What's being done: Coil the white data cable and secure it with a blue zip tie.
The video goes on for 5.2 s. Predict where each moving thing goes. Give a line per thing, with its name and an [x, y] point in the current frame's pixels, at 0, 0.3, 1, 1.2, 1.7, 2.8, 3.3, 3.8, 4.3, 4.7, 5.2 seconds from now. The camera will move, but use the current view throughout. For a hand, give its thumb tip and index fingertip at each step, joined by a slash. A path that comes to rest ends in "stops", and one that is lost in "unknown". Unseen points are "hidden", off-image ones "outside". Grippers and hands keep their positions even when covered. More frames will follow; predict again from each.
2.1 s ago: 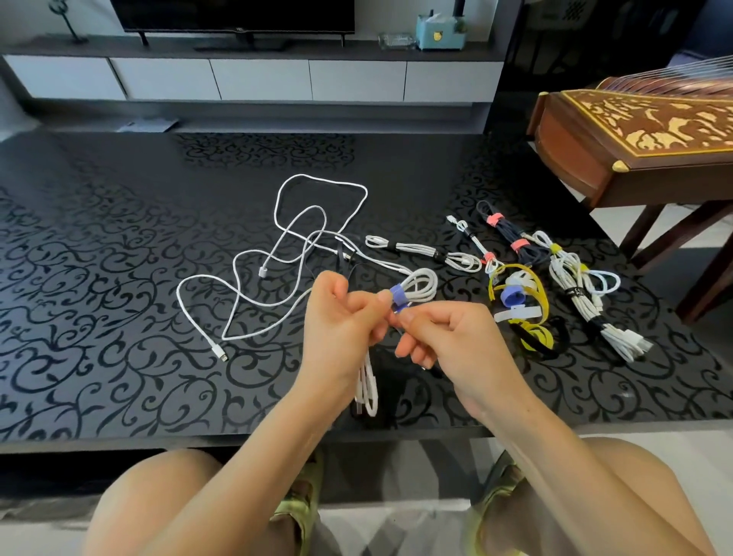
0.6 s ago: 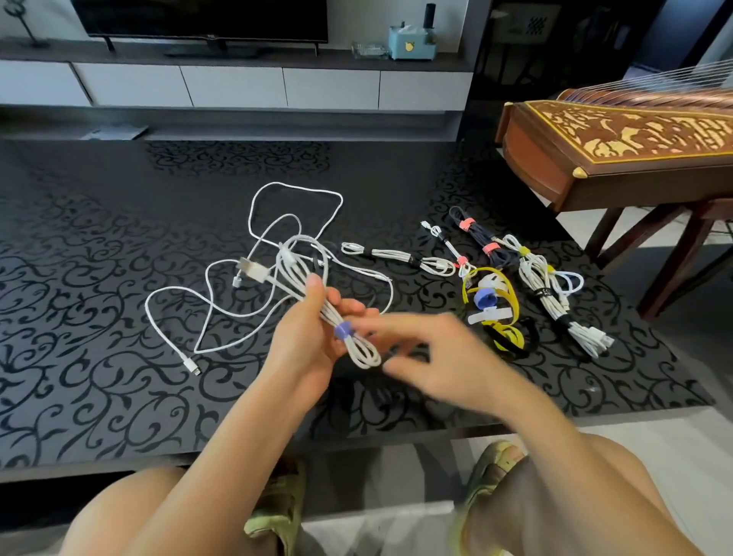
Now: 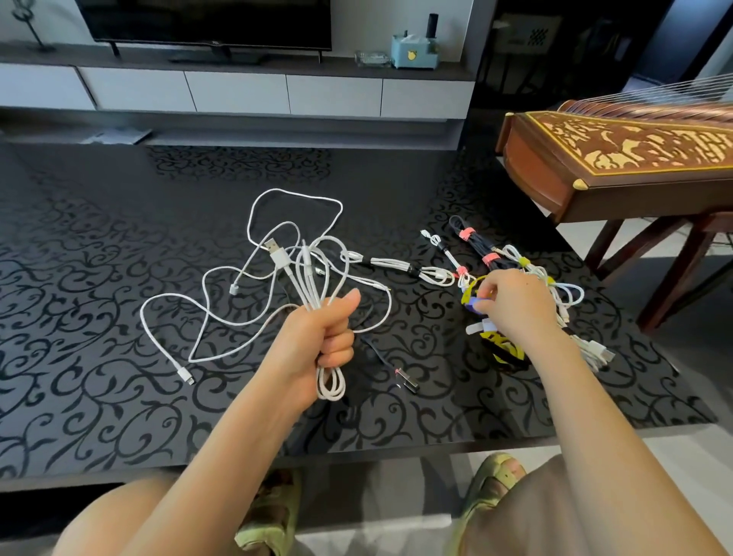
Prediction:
coiled white USB cable: [321, 310] [339, 314] [371, 333] [363, 339] [368, 352] [365, 359] [373, 357] [353, 318] [348, 313] [348, 315] [363, 332]
blue hook-and-loop tie: [478, 303] [446, 287] [407, 321] [399, 329] [412, 325] [422, 368] [407, 365] [373, 350] [349, 337] [347, 335] [371, 328]
left hand: [361, 297]/[321, 312] [377, 304]/[382, 319] [408, 348]/[405, 361] [402, 366]/[401, 371] [386, 380]/[405, 378] [374, 318]/[400, 352] [383, 323]/[387, 315] [337, 294]/[350, 313] [324, 291]/[332, 315] [323, 295]/[330, 317] [355, 308]/[362, 312]
right hand: [477, 298]/[481, 302] [452, 289]/[450, 299] [442, 304]/[422, 282] [422, 295]/[417, 289] [441, 258]/[435, 261] [391, 332]/[389, 346] [380, 330]/[385, 343] [376, 336]/[366, 326] [364, 328]/[365, 327] [352, 343]/[359, 347] [380, 314]/[377, 303]

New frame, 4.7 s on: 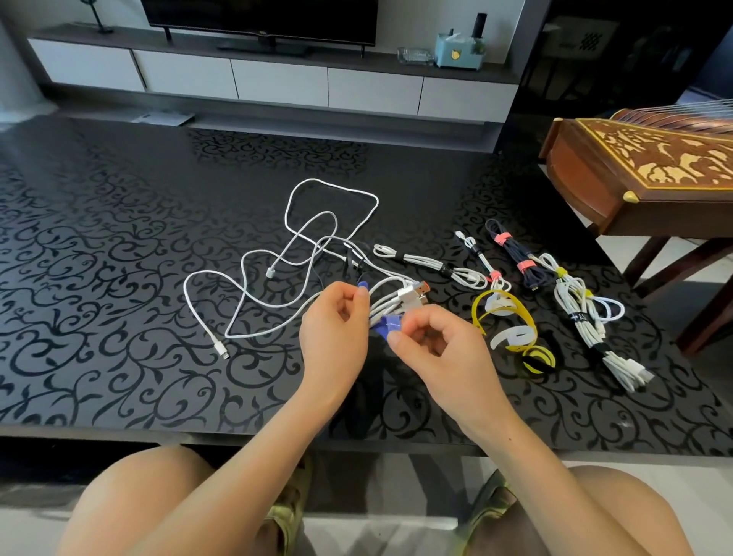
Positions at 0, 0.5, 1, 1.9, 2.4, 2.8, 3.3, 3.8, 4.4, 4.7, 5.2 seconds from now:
coiled white USB cable: [384, 307] [398, 325] [400, 309] [403, 331] [399, 326] [387, 336] [389, 346] [397, 320] [424, 303] [418, 295] [399, 324]
blue hook-and-loop tie: [387, 326] [412, 320] [409, 311] [431, 316] [425, 303] [418, 309] [416, 325] [419, 319] [421, 323] [414, 316] [426, 309]
left hand: [361, 285]/[366, 308] [392, 300]/[399, 305] [394, 300]/[406, 297] [409, 334]/[407, 340] [414, 328]/[407, 339] [403, 324]/[414, 308] [411, 333]/[406, 320] [402, 320]/[409, 312] [409, 302]/[413, 318] [398, 311]/[396, 322] [411, 293]/[413, 328]
right hand: [388, 334]/[395, 339] [419, 309]/[417, 297] [412, 306]/[412, 289] [460, 292]/[443, 298] [457, 285]/[444, 296] [443, 292]/[464, 311] [428, 329]/[424, 341] [420, 322]/[453, 340] [421, 323]/[453, 350] [422, 331]/[446, 347] [433, 319]/[443, 343]

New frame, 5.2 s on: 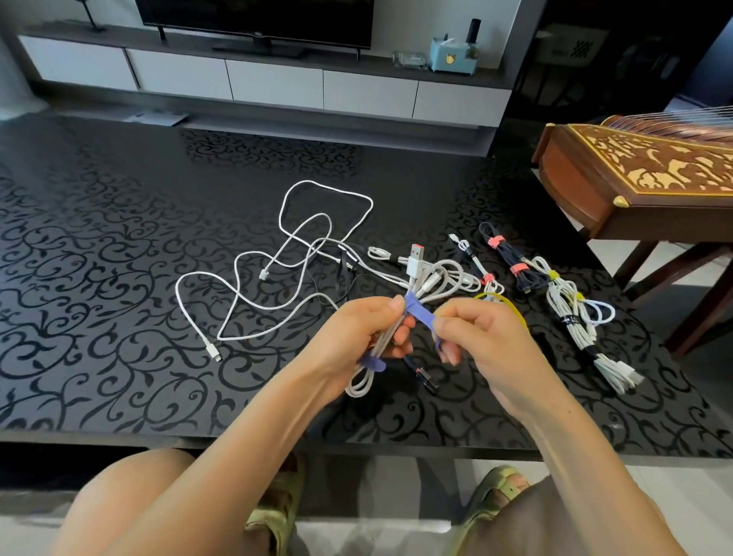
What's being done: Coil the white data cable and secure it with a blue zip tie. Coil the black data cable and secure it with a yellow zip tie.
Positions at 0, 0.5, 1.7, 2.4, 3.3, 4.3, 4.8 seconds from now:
coiled white USB cable: [393, 327] [439, 351] [375, 345] [396, 326] [412, 331] [593, 337] [582, 338]
blue hook-and-loop tie: [419, 312] [426, 350] [411, 344] [404, 312] hidden hidden hidden
left hand: [404, 296]/[407, 331] [423, 346]/[424, 364] [402, 326]/[394, 354] [404, 309]/[402, 343] [421, 337]/[420, 323] [373, 295]/[382, 301] [335, 287]/[347, 287]
right hand: [426, 322]/[436, 346] [429, 345]/[428, 322] [429, 338]/[405, 311] [409, 315]/[407, 324] [406, 307]/[422, 323] [565, 294]/[615, 316] [477, 286]/[481, 289]

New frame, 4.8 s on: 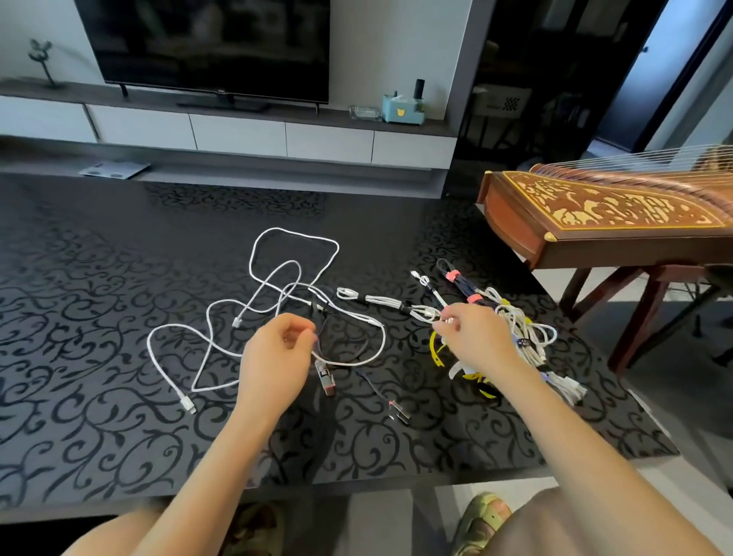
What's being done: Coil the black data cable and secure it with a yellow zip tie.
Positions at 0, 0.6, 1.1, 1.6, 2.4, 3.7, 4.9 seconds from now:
black data cable: [321, 338] [311, 318] [273, 127] outside outside [236, 110] outside
long white cable: [229, 352] [238, 323] [214, 262] [207, 261] [218, 352] stops
left hand: [307, 330]/[318, 329] [273, 333]/[266, 324] [190, 239]/[187, 243] [109, 164]/[111, 187] outside [206, 10]/[279, 139] outside/[145, 4]
right hand: [436, 319]/[441, 320] [320, 304]/[338, 322] [354, 176]/[372, 202] outside outside [243, 175]/[231, 234] outside

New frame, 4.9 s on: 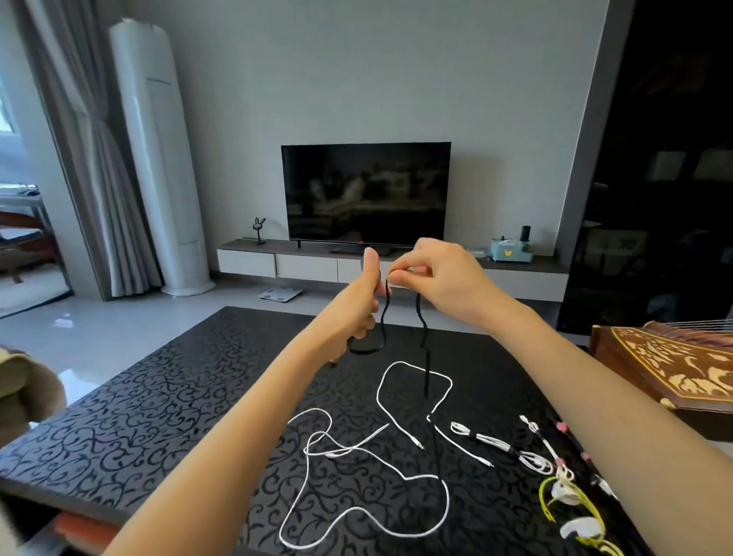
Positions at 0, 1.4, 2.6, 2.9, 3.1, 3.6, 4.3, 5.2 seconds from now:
black data cable: [387, 321] [374, 316] [402, 373] [411, 381] [398, 371] [404, 370] [424, 394] [489, 473]
left hand: [377, 246]/[389, 300] [341, 241]/[348, 273] [413, 341]/[424, 363] [421, 339]/[447, 364] [387, 322]/[403, 344] [392, 321]/[409, 343] [441, 352]/[435, 406] [499, 488]/[473, 465]
right hand: [386, 270]/[383, 273] [423, 409]/[413, 417] [425, 347]/[419, 379] [416, 360]/[415, 398] [418, 390]/[415, 414] [426, 389]/[419, 420] [440, 424]/[449, 411] [483, 452]/[492, 471]

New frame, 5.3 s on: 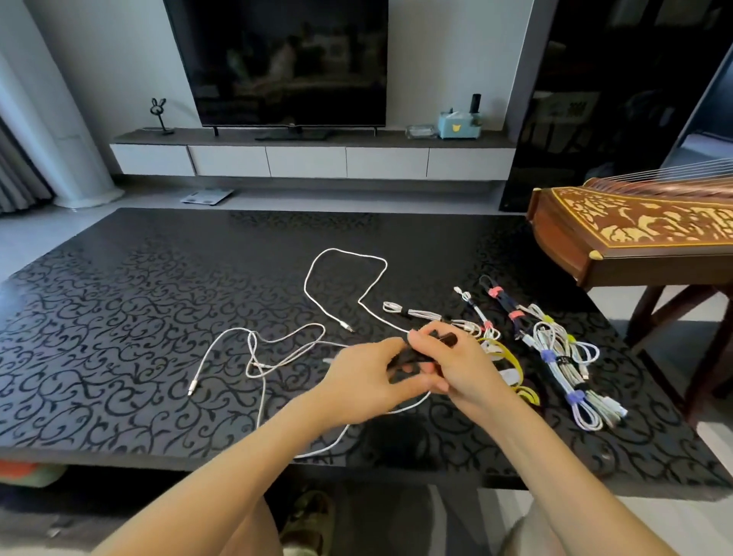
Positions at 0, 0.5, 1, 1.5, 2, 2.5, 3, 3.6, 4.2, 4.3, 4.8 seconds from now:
black data cable: [410, 355] [425, 334] [365, 327] [411, 314] [464, 314] [475, 309] [432, 323] [405, 326] [428, 340] [430, 341] [432, 349]
yellow hook-and-loop tie: [511, 359] [511, 359] [481, 342] [480, 323] [504, 310] [568, 304] [490, 309] [430, 341] [436, 331] [440, 335] [438, 343]
clump of yellow, white and black ties: [514, 381] [503, 378] [495, 377] [468, 360] [491, 354] [498, 366] [498, 366] [498, 366] hidden hidden hidden
left hand: [435, 375]/[409, 363] [415, 331]/[413, 354] [361, 293]/[372, 311] [432, 308]/[426, 329] [482, 316]/[470, 334] [484, 322]/[472, 328] [424, 284]/[465, 326] [396, 318]/[400, 336] [422, 328]/[435, 324] [424, 329]/[438, 324] [426, 334]/[435, 340]
right hand: [408, 333]/[417, 351] [430, 313]/[428, 335] [476, 333]/[470, 335] [481, 300]/[475, 291] [512, 291]/[505, 281] [581, 283]/[587, 276] [494, 312]/[506, 320] [416, 336]/[420, 340] [444, 323]/[432, 342] [448, 323]/[436, 344] [442, 331]/[437, 355]

